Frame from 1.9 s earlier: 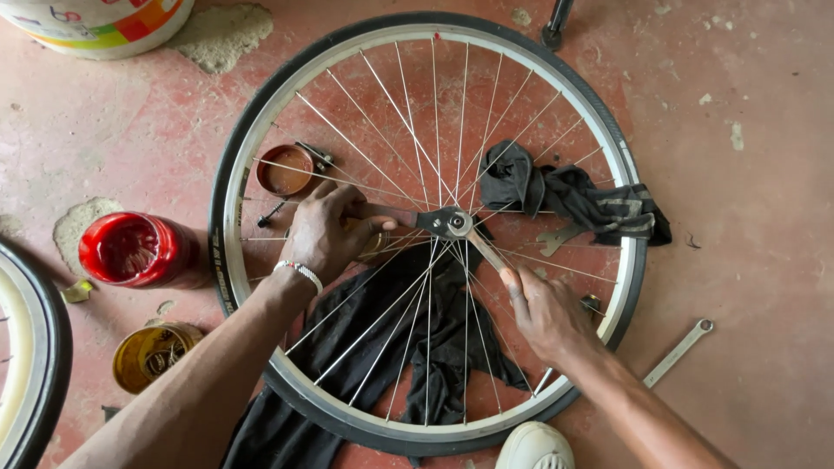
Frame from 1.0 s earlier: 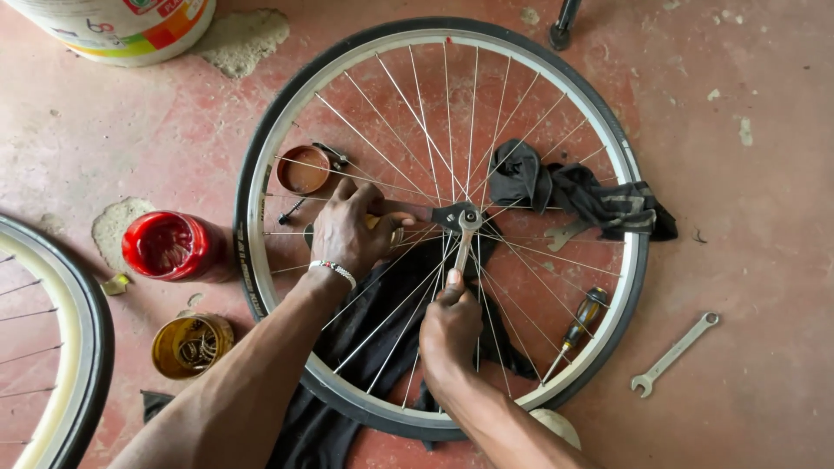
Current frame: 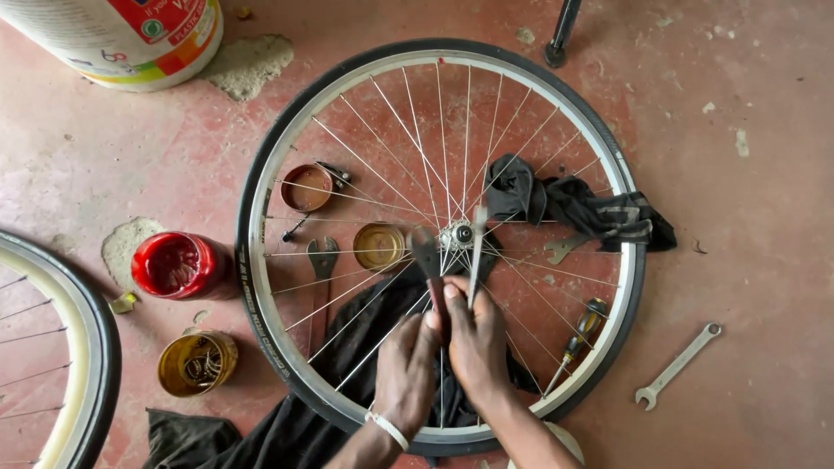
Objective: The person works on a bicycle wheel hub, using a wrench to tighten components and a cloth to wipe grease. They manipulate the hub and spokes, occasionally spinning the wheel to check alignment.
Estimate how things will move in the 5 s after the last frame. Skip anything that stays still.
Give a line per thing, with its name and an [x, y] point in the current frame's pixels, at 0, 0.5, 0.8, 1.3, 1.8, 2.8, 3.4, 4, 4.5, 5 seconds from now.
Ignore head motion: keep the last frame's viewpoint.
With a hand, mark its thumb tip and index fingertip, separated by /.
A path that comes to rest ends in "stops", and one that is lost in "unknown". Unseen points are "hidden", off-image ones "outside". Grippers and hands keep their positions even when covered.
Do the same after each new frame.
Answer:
bicycle wheel with silver rim and black tire: [450, 242] [452, 246] [464, 225] [760, 25] [579, 244] [472, 180] [456, 243] [530, 234] [495, 250] [489, 270]
flat cone wrench with dark red handle: [435, 284] [308, 276] [261, 310] hidden [172, 334] [276, 200] [370, 236] hidden hidden hidden
silver combination wrench: [474, 261] [295, 263] [256, 291] [238, 295] [134, 318] [259, 242] hidden hidden hidden hidden
small black rag with gray pattern: [576, 206] [576, 206] [576, 206] outside [733, 87] outside [548, 151] [650, 139] [673, 147] [680, 148]
left hand: [435, 318]/[442, 348] [322, 274]/[307, 291] [279, 307]/[257, 310] unknown
right hand: [450, 293]/[436, 291] [436, 320]/[448, 314] [450, 268]/[429, 291] outside/[805, 387] unknown

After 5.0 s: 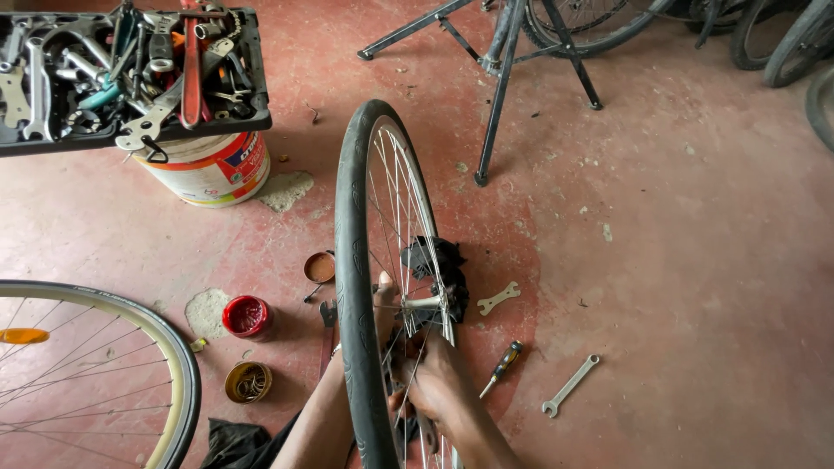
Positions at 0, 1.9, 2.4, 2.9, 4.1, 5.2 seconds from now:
bicycle wheel with silver rim and black tire: [414, 305] outside outside [440, 467] [436, 468] [434, 455]
silver combination wrench: hidden [280, 406] [269, 384] stops
small black rag with gray pattern: [437, 267] [389, 266] stops
left hand: [381, 285]/[388, 288] [426, 396]/[420, 391] [403, 377]/[387, 369] [391, 365]/[392, 357] [396, 377]/[386, 369] [392, 369]/[387, 358]

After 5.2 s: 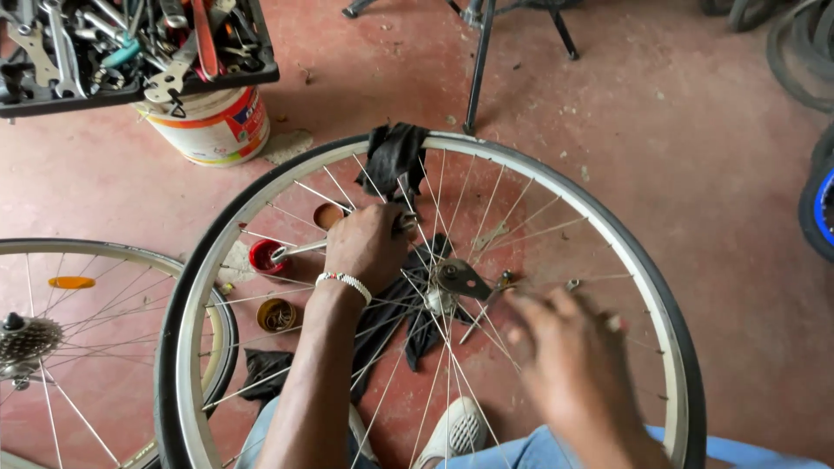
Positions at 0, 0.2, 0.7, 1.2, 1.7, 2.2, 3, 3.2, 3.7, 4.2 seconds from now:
bicycle wheel with silver rim and black tire: [440, 297] [438, 296] [430, 296] [437, 283] [447, 269] [452, 267] [453, 271] [458, 268] [458, 267] [451, 262]
flat cone wrench with dark red handle: [498, 300] [501, 279] [501, 277] [475, 262] [467, 257] [484, 265] [519, 257] [525, 254] [520, 251] [518, 250]
silver combination wrench: [313, 246] [313, 247] [315, 246] [310, 246] [430, 49] outside [266, 118] [236, 146] [165, 212] [203, 218]
small black rag with gray pattern: [394, 159] [394, 159] [394, 159] [397, 155] [414, 135] [434, 64] [361, 159] [358, 154] [357, 162] [342, 154]
left hand: [406, 235]/[401, 231] [405, 236]/[400, 232] [406, 234]/[402, 235] [379, 169]/[362, 182] [440, 63]/[422, 78] [422, 15]/[425, 1] [284, 192]/[273, 198] [265, 175]/[268, 184] [284, 195]/[260, 205] [268, 182]/[271, 183]
right hand: [515, 328]/[514, 293] [530, 298]/[517, 271] [483, 296]/[493, 298] [469, 275]/[469, 292] [463, 271]/[471, 294] [473, 270]/[473, 290] [497, 259]/[479, 280] [504, 256]/[482, 277] stops

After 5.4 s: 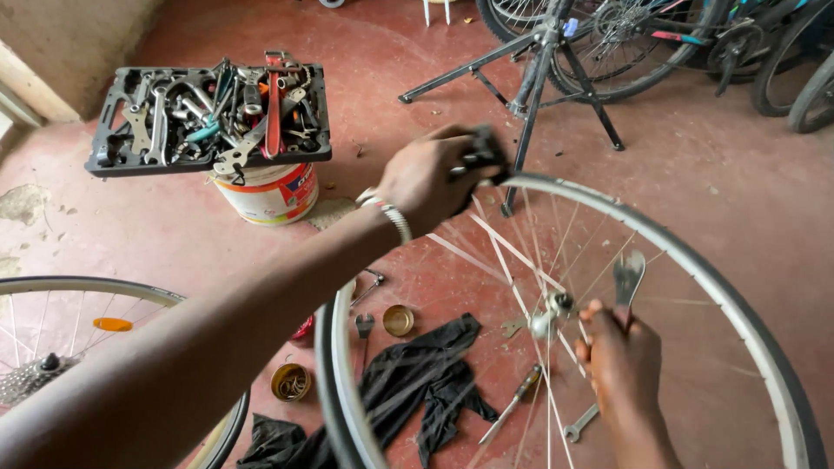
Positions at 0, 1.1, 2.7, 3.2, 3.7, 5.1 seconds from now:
bicycle wheel with silver rim and black tire: [549, 319] [479, 317] [435, 304] stops
flat cone wrench with dark red handle: [622, 310] [503, 323] [355, 331] stops
silver combination wrench: [370, 197] [411, 310] hidden hidden hidden [322, 362]
small black rag with gray pattern: [485, 156] [489, 306] stops
yellow-brown tin of small metal parts: [291, 382] [291, 382] [359, 315] [358, 305] [356, 304] [355, 330]
round golden tin lid: [397, 320] [397, 320] hidden [424, 316] hidden [349, 318]
left hand: [485, 174]/[482, 159] [426, 317]/[422, 314] [361, 317]/[334, 295] [364, 306]/[340, 285] [362, 310]/[338, 285] [338, 302]/[341, 311]
right hand: [595, 312]/[582, 320] [511, 338]/[521, 331] [395, 300]/[395, 294] [400, 283]/[395, 287] [405, 319]/[414, 321] [349, 293]/[351, 321]

